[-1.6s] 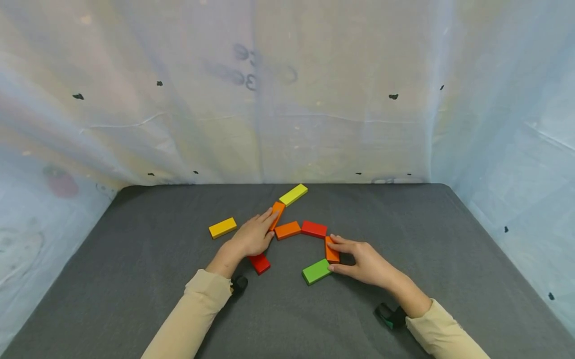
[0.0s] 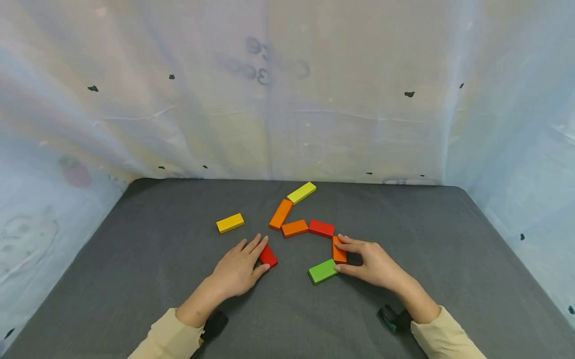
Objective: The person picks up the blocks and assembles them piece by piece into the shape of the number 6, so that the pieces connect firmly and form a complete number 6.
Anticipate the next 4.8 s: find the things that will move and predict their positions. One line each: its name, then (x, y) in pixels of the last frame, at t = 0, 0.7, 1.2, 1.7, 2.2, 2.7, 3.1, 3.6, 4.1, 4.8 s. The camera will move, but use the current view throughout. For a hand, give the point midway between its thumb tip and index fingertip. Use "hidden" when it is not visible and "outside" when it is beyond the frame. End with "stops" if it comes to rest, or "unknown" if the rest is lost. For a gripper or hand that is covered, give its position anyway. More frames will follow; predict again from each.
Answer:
red rectangular block: (267, 256) (271, 250) (271, 248) (276, 244) stops
golden yellow rectangular block: (230, 222) (230, 222) (230, 222) (230, 222) (230, 222) (230, 222) (230, 222) (232, 221) (231, 222) (240, 232)
left hand: (264, 254) (267, 252) (265, 253) (271, 247) (273, 245) (272, 245) (257, 240) (237, 234) (234, 236) (241, 241)

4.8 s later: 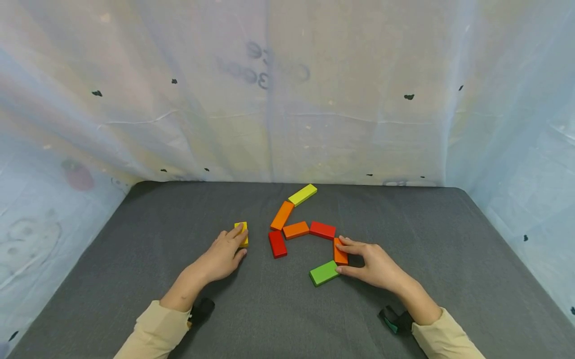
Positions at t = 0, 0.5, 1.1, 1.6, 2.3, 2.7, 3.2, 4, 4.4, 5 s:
golden yellow rectangular block: (242, 234) (242, 234) (244, 234) (245, 235) (248, 237) (251, 240) (255, 244) (267, 246) (271, 249) hidden
left hand: (243, 242) (238, 239) (238, 239) (239, 240) (244, 241) (247, 244) (251, 247) (264, 252) (269, 254) unknown

